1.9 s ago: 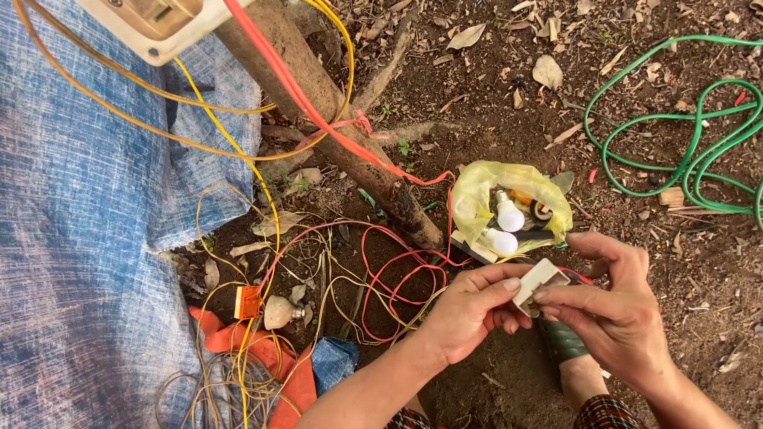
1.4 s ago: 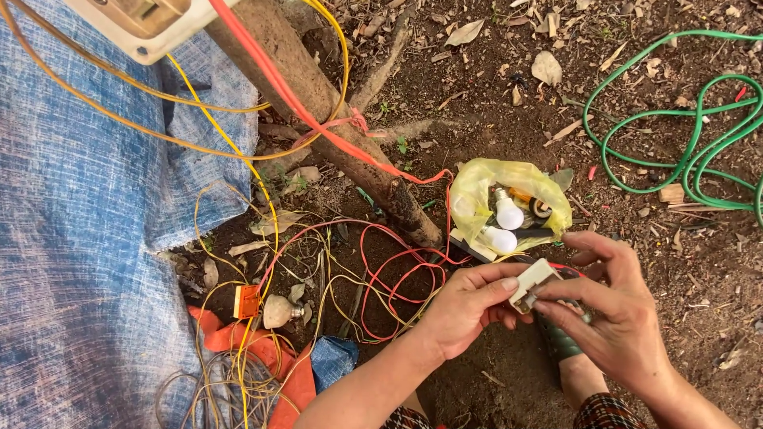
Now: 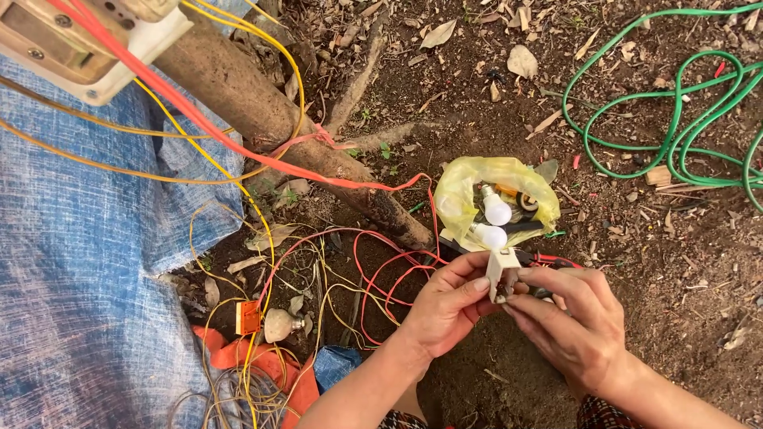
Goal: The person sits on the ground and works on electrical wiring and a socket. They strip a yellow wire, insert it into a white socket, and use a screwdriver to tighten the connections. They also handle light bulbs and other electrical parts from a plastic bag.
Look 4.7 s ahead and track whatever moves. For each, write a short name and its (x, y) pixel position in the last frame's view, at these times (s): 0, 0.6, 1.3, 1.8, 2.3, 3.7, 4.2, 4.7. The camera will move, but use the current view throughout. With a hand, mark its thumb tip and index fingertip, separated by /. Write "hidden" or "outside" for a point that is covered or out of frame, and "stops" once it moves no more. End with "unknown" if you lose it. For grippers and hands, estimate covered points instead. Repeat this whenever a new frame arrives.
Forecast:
white electrical socket: (502, 273) (510, 280) (508, 284) (502, 277) (500, 278) (455, 256) (451, 261) (467, 262)
black-handled screwdriver: (522, 226) (522, 226) (522, 226) (522, 226) (522, 226) (519, 226) (530, 230) (564, 282)
left hand: (489, 282)/(502, 259) (497, 311)/(508, 263) (503, 317)/(505, 268) (497, 311)/(506, 258) (498, 301)/(510, 259) (455, 277)/(457, 242) (452, 277)/(460, 256) (468, 286)/(474, 251)
right hand: (511, 307)/(511, 293) (515, 313)/(527, 310) (511, 310)/(524, 264) (512, 300)/(514, 254) (507, 299)/(507, 252) (539, 242)/(532, 226) (535, 237)/(553, 238) (584, 298)/(595, 278)

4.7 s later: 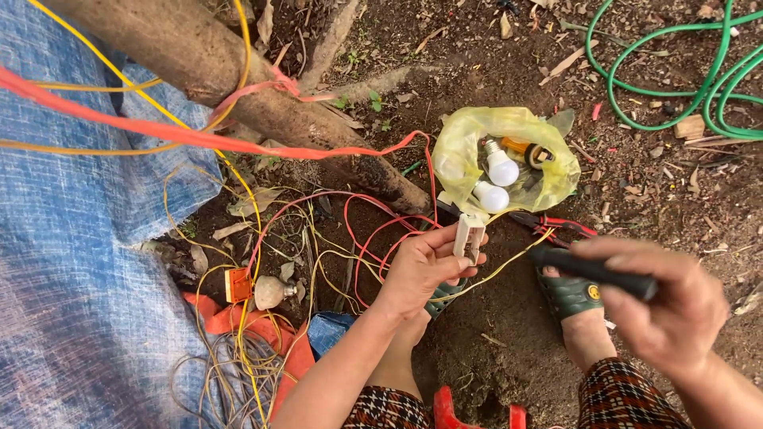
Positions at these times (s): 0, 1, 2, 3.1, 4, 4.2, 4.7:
white electrical socket: (469, 237) (496, 247) (492, 245) (474, 234) (460, 224) (471, 231) (519, 282)
black-handled screwdriver: (584, 269) (564, 300) (554, 307) (538, 270) (518, 258) (513, 264) (565, 279)
left hand: (470, 264)/(477, 225) (500, 278)/(507, 240) (499, 276)/(503, 240) (481, 257)/(473, 233) (462, 249)/(453, 216) (469, 251)/(459, 215) (499, 297)/(494, 289)
right hand: (605, 286)/(620, 263) (568, 336)/(577, 312) (550, 349)/(577, 320) (556, 311)/(555, 290) (527, 294)/(537, 267) (525, 290)/(525, 264) (540, 303)/(545, 266)

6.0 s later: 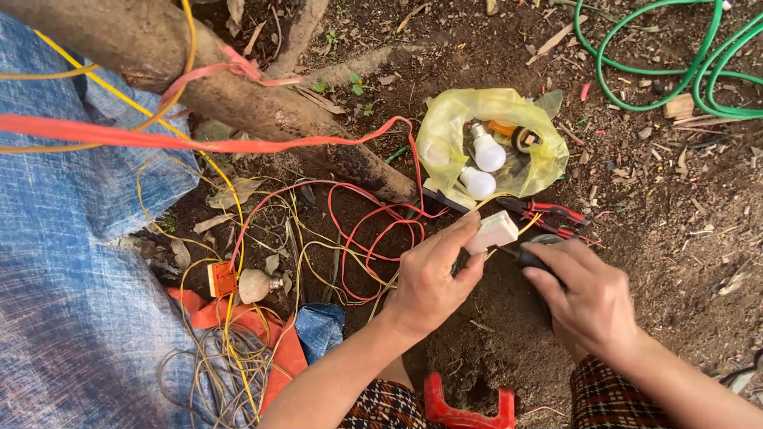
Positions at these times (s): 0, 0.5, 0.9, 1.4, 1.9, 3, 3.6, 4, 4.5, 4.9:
black-handled screwdriver: (527, 259) (523, 252) (521, 257) (521, 256) (523, 257) (530, 262) (530, 267) (510, 261) (535, 277) (533, 272)
left hand: (479, 250)/(475, 222) (479, 250)/(476, 221) (480, 249)/(478, 220) (479, 251)/(476, 225) (478, 252)/(477, 228) (488, 262)/(479, 236) (490, 273)/(480, 236) (468, 241)/(472, 230) (473, 246)/(480, 236) (472, 245)/(474, 245)
right hand: (531, 272)/(530, 246) (519, 262)/(519, 238) (513, 269)/(510, 250) (516, 267)/(515, 244) (521, 269)/(523, 244) (528, 277)/(533, 247) (526, 282)/(540, 258) (523, 296)/(519, 272) (530, 308)/(543, 274) (529, 309)/(543, 272)

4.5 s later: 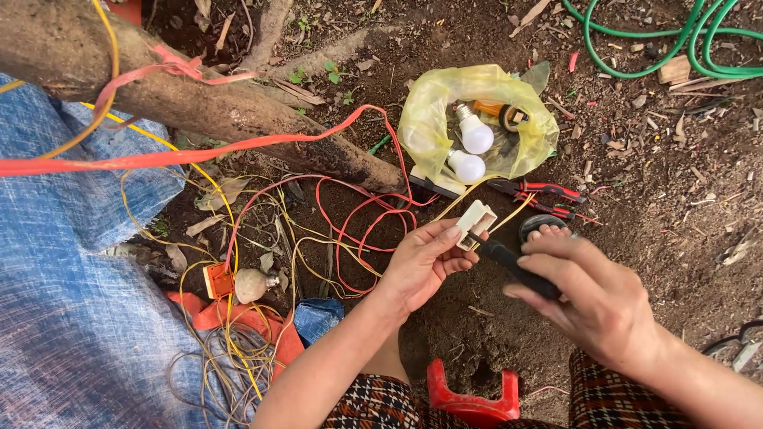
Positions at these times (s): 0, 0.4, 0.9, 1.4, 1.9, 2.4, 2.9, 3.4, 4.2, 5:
white electrical socket: (475, 224) (473, 228) (476, 230) (476, 232) (477, 232) (468, 229) (457, 227) (445, 216) (449, 223) (460, 222)
black-handled screwdriver: (516, 266) (514, 261) (510, 260) (510, 258) (504, 256) (508, 260) (492, 253) (486, 246) (500, 258) (510, 260)
left hand: (458, 234)/(464, 224) (457, 233)/(460, 232) (460, 235)/(463, 234) (459, 234)/(462, 236) (460, 235)/(462, 236) (453, 233)/(454, 234) (446, 234)/(447, 231) (446, 230)/(441, 207) (447, 238)/(446, 213) (447, 232)/(460, 213)
right hand: (513, 297)/(524, 262) (511, 299)/(523, 260) (517, 296)/(526, 266) (520, 302)/(522, 263) (524, 290)/(523, 270) (505, 299)/(524, 263) (501, 271)/(499, 241) (506, 265)/(494, 237) (496, 270)/(492, 232) (515, 277)/(511, 248)

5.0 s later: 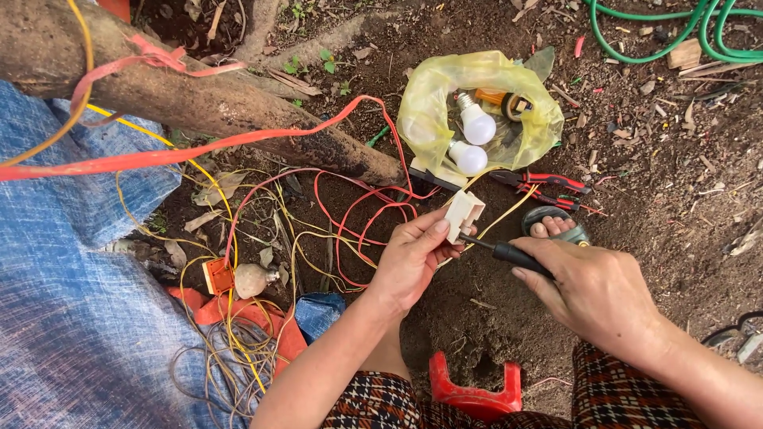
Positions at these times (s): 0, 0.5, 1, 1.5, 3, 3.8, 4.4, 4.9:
white electrical socket: (461, 216) (461, 215) (454, 215) (460, 227) (478, 227) (467, 222) (495, 256) (484, 239)
black-handled screwdriver: (513, 255) (514, 255) (532, 249) (542, 251) (515, 258) (508, 249) (546, 269) (533, 260)
left hand: (449, 226)/(461, 206) (451, 223)/(458, 198) (454, 233)/(448, 196) (457, 240)/(441, 198) (458, 230)/(470, 226) (460, 240)/(456, 222) (494, 281)/(479, 255) (481, 265)/(475, 225)
right hand: (518, 272)/(514, 242) (523, 273)/(523, 243) (541, 273)/(536, 233) (552, 276)/(540, 231) (527, 282)/(530, 247) (516, 265)/(517, 235) (549, 287)/(536, 249) (538, 274)/(528, 236)

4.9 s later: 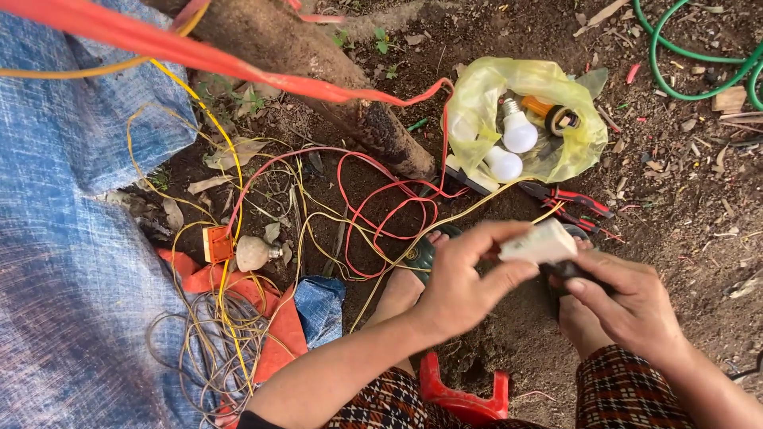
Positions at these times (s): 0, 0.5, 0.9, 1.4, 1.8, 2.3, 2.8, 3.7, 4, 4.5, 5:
white electrical socket: (539, 244) (538, 251) (548, 263) (544, 263) (524, 233) (525, 231) (504, 216) (474, 199) (495, 229) stops
black-handled screwdriver: (568, 273) (596, 249) (578, 259) (575, 261) (572, 285) (541, 268) (521, 254) (540, 256) (598, 227) (578, 237) (568, 237)
left hand: (532, 270)/(531, 230) (515, 247)/(529, 256) (537, 287)/(547, 251) (528, 285)/(535, 254) (508, 256)/(508, 226) (509, 252)/(503, 226) (489, 233)/(480, 207) (467, 219)/(465, 201) (487, 241)/(479, 233) (482, 231)/(475, 231) (463, 147)/(443, 106)
right hand: (572, 287)/(565, 249) (567, 283)/(579, 226) (561, 286)/(563, 262) (562, 287)/(564, 254) (573, 304)/(580, 271) (541, 286)/(556, 258) (524, 267)/(521, 240) (541, 260)/(523, 243) (571, 234)/(571, 225) (565, 248)/(558, 238) (559, 248)/(551, 225)

